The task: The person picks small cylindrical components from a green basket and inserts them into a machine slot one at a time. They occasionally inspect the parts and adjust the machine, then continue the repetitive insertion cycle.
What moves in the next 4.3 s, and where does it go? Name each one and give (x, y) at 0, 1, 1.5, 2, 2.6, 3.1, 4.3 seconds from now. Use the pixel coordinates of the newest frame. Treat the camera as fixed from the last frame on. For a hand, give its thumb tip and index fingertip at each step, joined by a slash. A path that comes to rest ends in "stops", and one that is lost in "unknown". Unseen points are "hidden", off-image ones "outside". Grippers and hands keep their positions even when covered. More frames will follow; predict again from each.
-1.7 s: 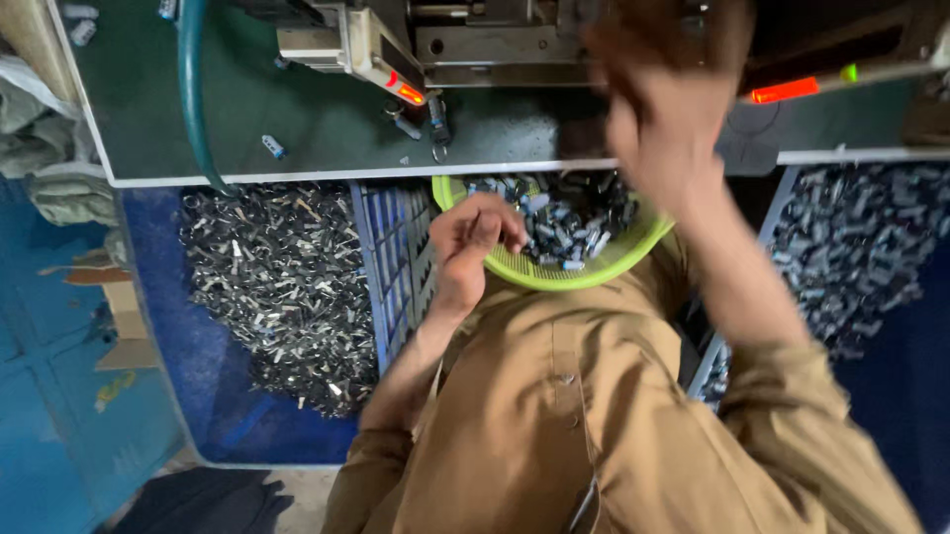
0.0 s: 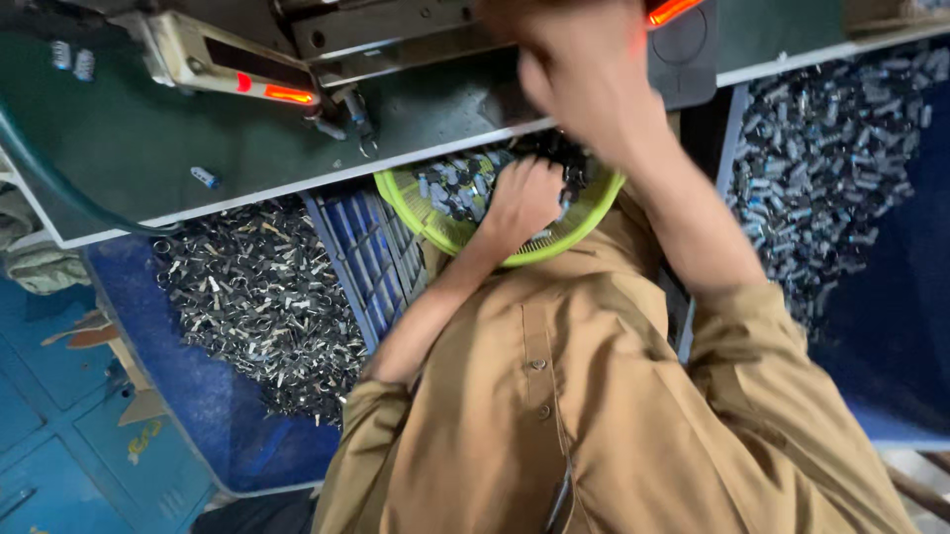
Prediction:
grey lock cylinder with blue cap: hidden hidden hidden hidden (534, 196) (561, 145) hidden
left hand: (555, 190)/(553, 177) (497, 198)/(492, 191) (516, 196)/(516, 189) (506, 177)/(515, 166) (520, 203)/(516, 189) (499, 196)/(490, 186) (499, 196)/(489, 183)
right hand: (550, 81)/(527, 69) (535, 164)/(565, 147) unknown

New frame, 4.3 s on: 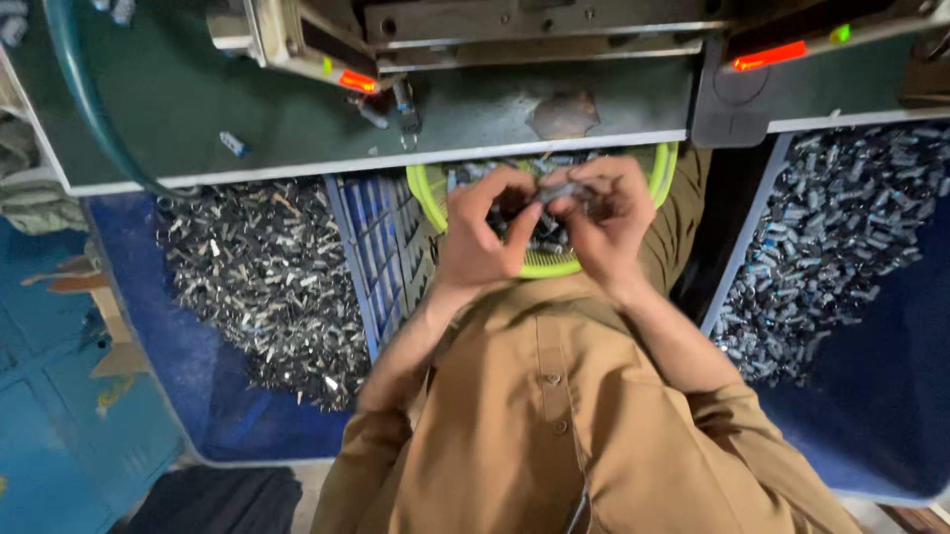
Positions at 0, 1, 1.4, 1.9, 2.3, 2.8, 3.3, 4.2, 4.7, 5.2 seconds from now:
grey lock cylinder with blue cap: hidden hidden hidden (506, 173) (503, 199) (530, 172) hidden hidden hidden hidden
grey lock cylinder with blue cap: hidden hidden hidden hidden hidden hidden hidden (509, 207) (555, 142) hidden
left hand: (536, 209)/(528, 194) (533, 182)/(545, 156) (550, 182)/(549, 155) (501, 176)/(497, 163) (494, 197)/(489, 189) (487, 231)/(489, 223) (443, 215)/(461, 222) (497, 217)/(489, 203) (397, 259)/(428, 239) (541, 205)/(531, 193)
right hand: (563, 200)/(580, 185) (585, 11)/outside (539, 157)/(529, 160) (525, 204)/(519, 165) (518, 201)/(523, 188) (518, 184)/(541, 171) (477, 3)/outside (514, 216)/(528, 197) (554, 143)/(588, 135) (594, 60)/(570, 45)

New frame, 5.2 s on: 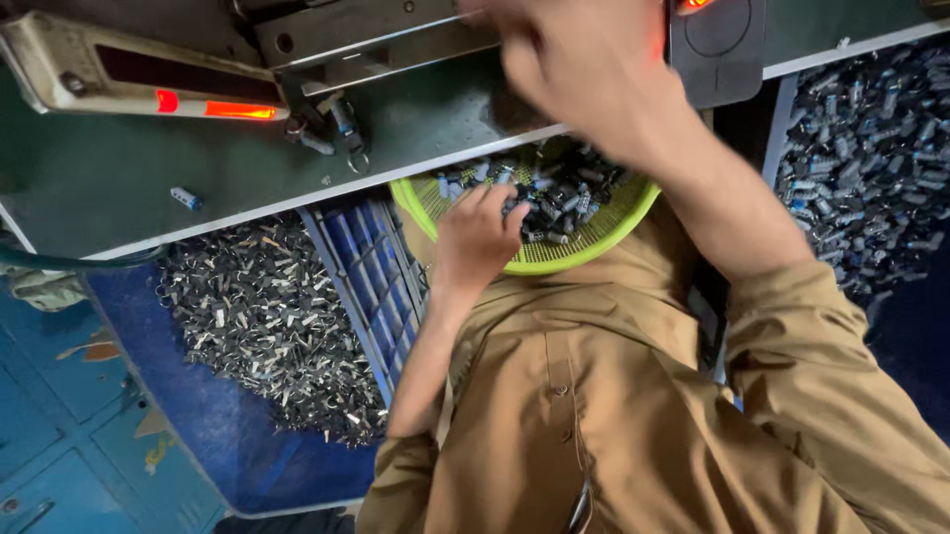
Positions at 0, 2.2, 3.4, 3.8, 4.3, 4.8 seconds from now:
grey lock cylinder with blue cap: hidden hidden (527, 239) (598, 149) hidden hidden
black-headed keys on a ring: hidden hidden (489, 274) (274, 361) hidden hidden
left hand: (523, 204)/(510, 193) (518, 254)/(509, 224) (483, 308)/(473, 309) (253, 345)/(247, 348) (463, 241)/(463, 232) (539, 189)/(540, 179)
right hand: (532, 33)/(500, 22) (654, 11)/outside (526, 233)/(554, 211) (618, 121)/(606, 123) unknown

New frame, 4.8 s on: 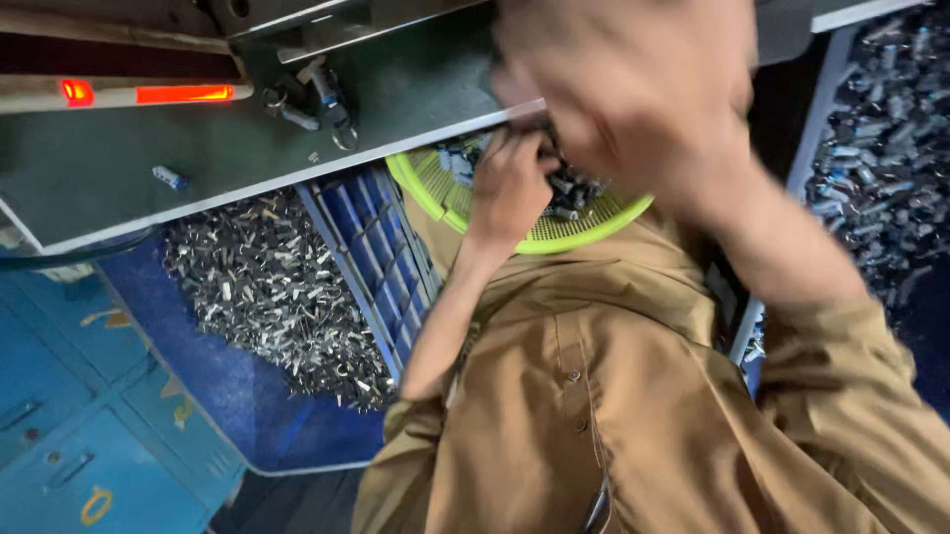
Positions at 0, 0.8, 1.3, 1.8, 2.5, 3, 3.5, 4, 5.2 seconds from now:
grey lock cylinder with blue cap: hidden hidden hidden hidden hidden hidden hidden (540, 214) outside
left hand: (548, 159)/(549, 148) (526, 218)/(517, 213) (453, 229)/(487, 245) (437, 232)/(473, 242) (507, 216)/(505, 206) (518, 213)/(513, 191) (585, 108)/(593, 91) (562, 236)/(571, 223) (469, 224)/(496, 227)
right hand: (577, 75)/(572, 71) (570, 175)/(599, 152) unknown

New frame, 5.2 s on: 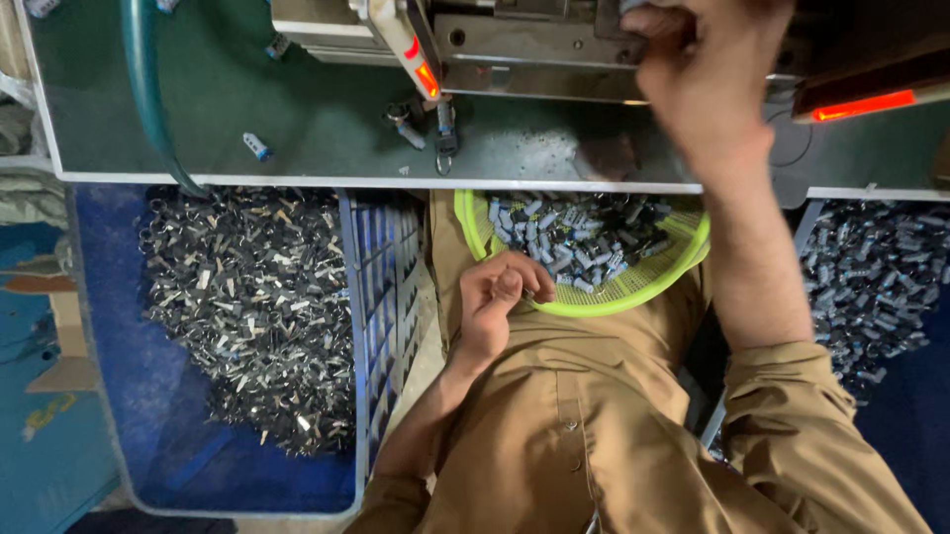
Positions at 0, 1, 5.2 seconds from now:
left hand: (519, 275)/(534, 285) (527, 293)/(531, 279) (681, 228)/(682, 209)
right hand: (668, 11)/(651, 3) (552, 268)/(573, 250) (844, 225)/(856, 232)

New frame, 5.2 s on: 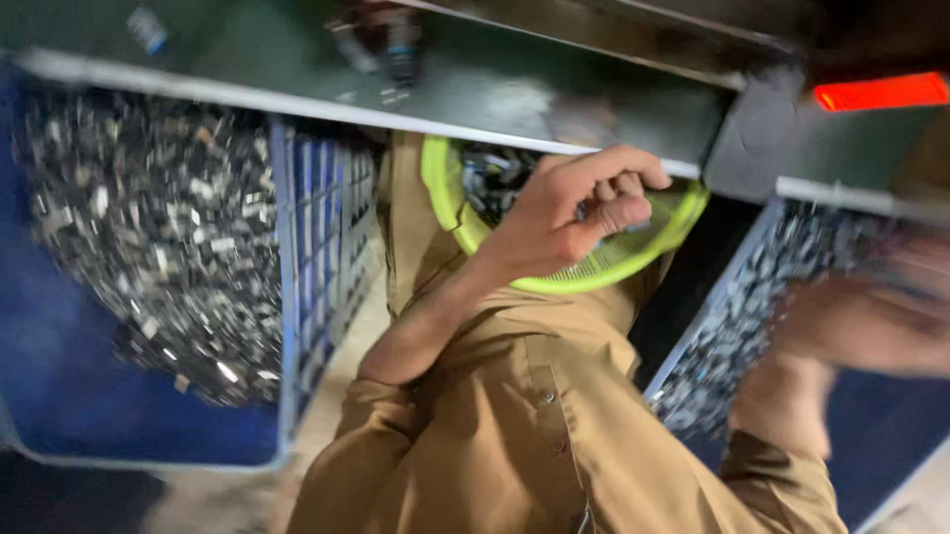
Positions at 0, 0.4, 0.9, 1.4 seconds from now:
grey lock cylinder with blue cap: hidden (625, 231) (545, 90) (549, 103)
grey lock cylinder with blue cap: hidden (673, 245) (622, 247) (632, 254)
left hand: (642, 201)/(647, 179) (616, 221)/(616, 210) (537, 72)/(542, 54) (543, 67)/(535, 67)
right hand: (803, 217)/(814, 226) (664, 232)/(698, 222) (605, 248)/(638, 235) (640, 264)/(650, 244)

